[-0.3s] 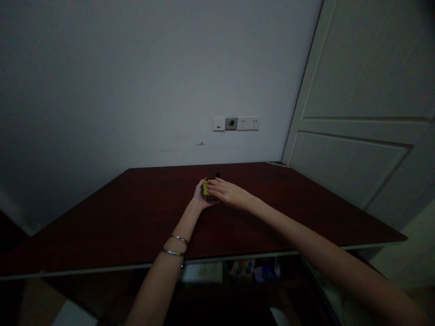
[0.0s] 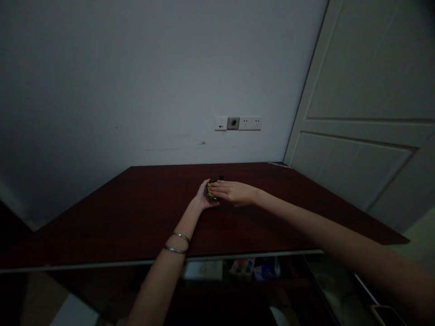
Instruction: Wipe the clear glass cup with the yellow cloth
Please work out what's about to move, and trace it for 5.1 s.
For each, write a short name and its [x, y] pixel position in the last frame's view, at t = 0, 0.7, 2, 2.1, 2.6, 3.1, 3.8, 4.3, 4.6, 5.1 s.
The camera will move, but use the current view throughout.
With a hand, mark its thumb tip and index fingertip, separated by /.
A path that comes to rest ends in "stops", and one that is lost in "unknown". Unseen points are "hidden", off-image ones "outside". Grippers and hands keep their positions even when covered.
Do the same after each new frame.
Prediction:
yellow cloth: [213, 189] [214, 188] [216, 179] [216, 186] [221, 185] [219, 183] [212, 189] [222, 180] [215, 181] [220, 188]
right hand: [228, 200]/[210, 195] [215, 197]/[208, 192] [224, 189]/[212, 184] [223, 194]/[213, 193] [225, 197]/[215, 198] [221, 196]/[210, 189] [210, 190]/[204, 191] [227, 180]/[221, 173] [224, 186]/[212, 178] [223, 201]/[216, 202]

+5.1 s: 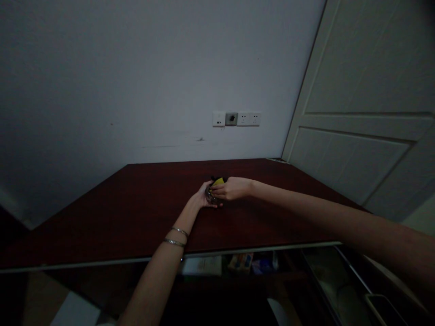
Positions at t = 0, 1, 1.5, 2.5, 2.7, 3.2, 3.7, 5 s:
clear glass cup: [212, 195] [210, 188] [209, 184] [211, 193] [210, 195] [208, 187] stops
yellow cloth: [218, 185] [223, 183] [212, 190] [223, 184] [221, 184] [222, 183] [215, 190] [225, 171]
left hand: [213, 182]/[218, 187] [209, 176]/[212, 180] [206, 174]/[214, 176] [214, 180]/[223, 189] [215, 183]/[220, 191] [210, 175]/[213, 182] [207, 174]/[215, 177] [205, 177]/[216, 180]
right hand: [221, 197]/[214, 199] [222, 197]/[211, 188] [212, 195]/[207, 190] [234, 189]/[219, 177] [228, 200]/[213, 198] [223, 196]/[209, 189] [216, 190]/[210, 188] [225, 167]/[225, 163]

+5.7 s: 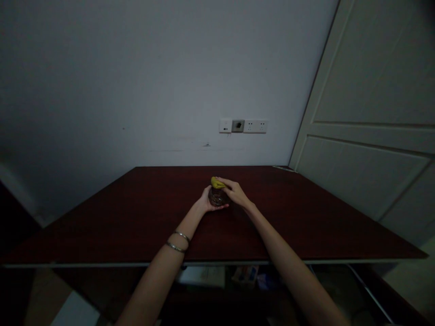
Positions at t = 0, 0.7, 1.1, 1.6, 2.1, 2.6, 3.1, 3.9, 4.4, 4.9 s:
clear glass cup: [217, 197] [217, 196] [216, 196] [216, 196] [213, 194] [211, 193] [208, 192] [214, 192] [216, 191] [214, 195]
yellow cloth: [218, 184] [216, 185] [217, 185] [219, 185] [220, 185] [219, 186] [219, 193] [235, 182] [224, 182] [210, 187]
left hand: [216, 186]/[224, 192] [216, 185]/[224, 192] [214, 186]/[223, 192] [213, 187]/[220, 190] [210, 186]/[219, 189] [206, 185]/[214, 186] [202, 186]/[210, 185] [209, 185]/[220, 186] [209, 184]/[219, 185] [209, 185]/[216, 187]
right hand: [224, 189]/[215, 179] [225, 190]/[214, 183] [226, 189]/[215, 183] [227, 188]/[217, 182] [227, 189]/[217, 183] [225, 189]/[216, 184] [221, 193]/[214, 187] [236, 177]/[234, 174] [223, 182]/[219, 175] [212, 190]/[206, 185]

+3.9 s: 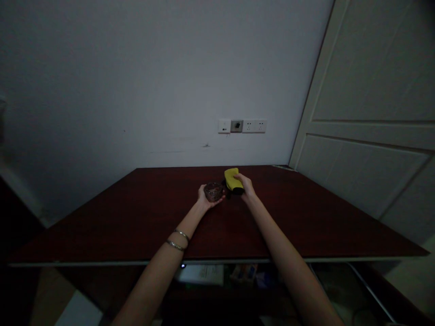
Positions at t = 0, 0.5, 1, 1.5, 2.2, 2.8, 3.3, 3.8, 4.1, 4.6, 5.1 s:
clear glass cup: [213, 192] [215, 191] [213, 194] [215, 192] [218, 192] [221, 196] [222, 195] [220, 193] [218, 193] [212, 191] [211, 191]
yellow cloth: [233, 181] [222, 182] [209, 186] [213, 196] [234, 190] [218, 190] [221, 186] [226, 186] [227, 189] [220, 197] [219, 202]
left hand: [208, 184]/[219, 186] [208, 184]/[218, 185] [208, 185]/[215, 187] [207, 184]/[216, 187] [212, 182]/[225, 187] [215, 185]/[227, 189] [214, 182]/[229, 190] [210, 183]/[226, 190] [208, 184]/[222, 187] [205, 186]/[215, 184] [205, 186]/[213, 185]
right hand: [234, 176]/[233, 173] [221, 181]/[217, 174] [211, 189]/[204, 184] [221, 200]/[207, 196] [241, 192]/[229, 190] [224, 193]/[212, 187] [229, 189]/[216, 183] [234, 190]/[222, 184] [235, 196]/[223, 186] [228, 202]/[216, 190] [220, 196]/[210, 188]

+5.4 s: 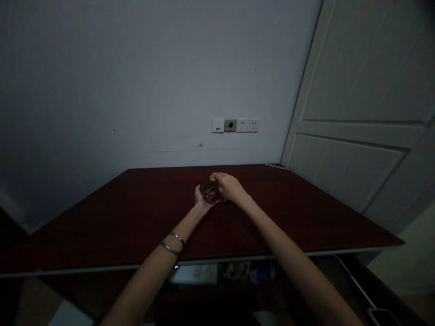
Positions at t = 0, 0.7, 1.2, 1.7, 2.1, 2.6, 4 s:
yellow cloth: [215, 179] [209, 193] [217, 194] [225, 187] [210, 186] [217, 185] [202, 192]
right hand: [221, 184]/[212, 175] [210, 200]/[199, 193] [221, 201]/[211, 196] [233, 193]/[219, 188] [218, 191]/[205, 185] [225, 194]/[212, 185] [205, 196]/[198, 188]

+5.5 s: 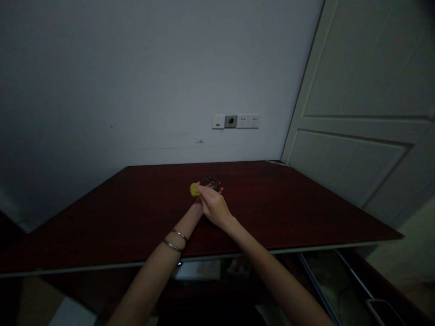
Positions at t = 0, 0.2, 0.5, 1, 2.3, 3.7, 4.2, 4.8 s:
yellow cloth: [196, 190] [220, 185] [228, 180] [230, 181] [218, 181] [225, 193] [227, 194] [224, 187]
right hand: [203, 198]/[194, 187] [219, 177]/[212, 170] [222, 173]/[215, 172] [224, 174]/[217, 174] [209, 176]/[204, 175] [217, 183]/[215, 186] [217, 183]/[213, 184] [213, 181]/[208, 178]

